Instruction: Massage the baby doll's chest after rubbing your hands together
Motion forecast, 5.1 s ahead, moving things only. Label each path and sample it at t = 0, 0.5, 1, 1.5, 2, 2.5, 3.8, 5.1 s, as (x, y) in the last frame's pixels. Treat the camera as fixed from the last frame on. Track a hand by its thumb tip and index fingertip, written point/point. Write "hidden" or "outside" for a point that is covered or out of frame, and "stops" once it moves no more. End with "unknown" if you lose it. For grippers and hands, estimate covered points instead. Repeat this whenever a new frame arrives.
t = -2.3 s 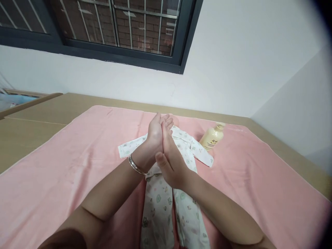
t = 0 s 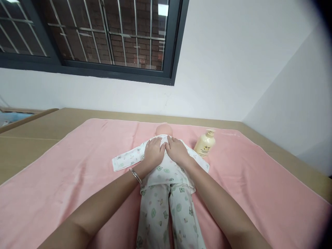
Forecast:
right hand: (166, 142)/(168, 137) (168, 144)/(167, 139) (167, 146)/(167, 144) (168, 145)/(168, 140) (168, 144)/(168, 139) (169, 144)/(169, 145) (169, 144)/(169, 141) (168, 146)/(169, 147)

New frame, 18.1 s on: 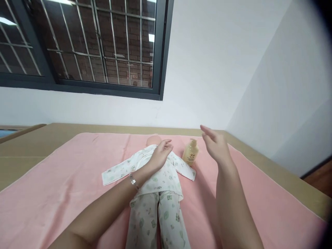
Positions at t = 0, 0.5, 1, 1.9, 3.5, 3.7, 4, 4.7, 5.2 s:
left hand: (172, 145)/(173, 141) (176, 135)/(185, 141) (159, 143)/(170, 148) (153, 146)/(161, 146) (128, 137)/(152, 135) (151, 157)/(161, 149) (136, 151)/(157, 145) (150, 152)/(151, 149) (147, 152)/(151, 150)
right hand: (204, 135)/(200, 126) (194, 143)/(188, 138) (192, 141)/(188, 140) (157, 150)/(156, 140) (111, 233)/(110, 186) (126, 227)/(112, 193) (151, 168)/(150, 142) (152, 160)/(148, 153) (150, 161)/(147, 154)

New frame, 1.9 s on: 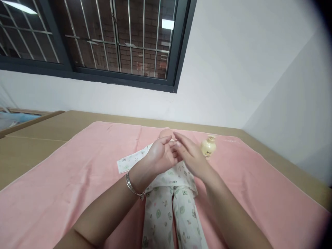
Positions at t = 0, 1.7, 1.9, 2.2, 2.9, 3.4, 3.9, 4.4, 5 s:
left hand: (173, 138)/(182, 139) (152, 126)/(176, 126) (175, 149)/(184, 141) (164, 141)/(185, 137) (164, 144)/(166, 141) (161, 144)/(165, 142) (160, 143)/(165, 142) (165, 146)/(165, 142) (166, 150)/(167, 150)
right hand: (178, 142)/(175, 132) (139, 222)/(137, 175) (157, 219)/(143, 183) (177, 160)/(177, 133) (167, 152)/(162, 145) (165, 153)/(161, 145) (166, 152)/(162, 145) (171, 148)/(173, 144) (173, 148)/(173, 141)

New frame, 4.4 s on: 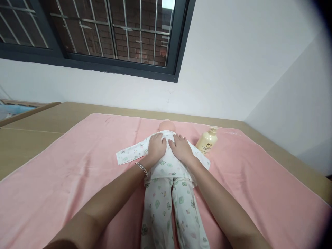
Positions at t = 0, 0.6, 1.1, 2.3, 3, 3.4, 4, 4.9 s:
left hand: (163, 138)/(164, 134) (164, 142)/(165, 142) (165, 140)/(165, 139) (165, 140)/(165, 135) (166, 141)/(167, 137) (166, 141)/(166, 139) (165, 140)/(164, 133) (166, 140)/(164, 137)

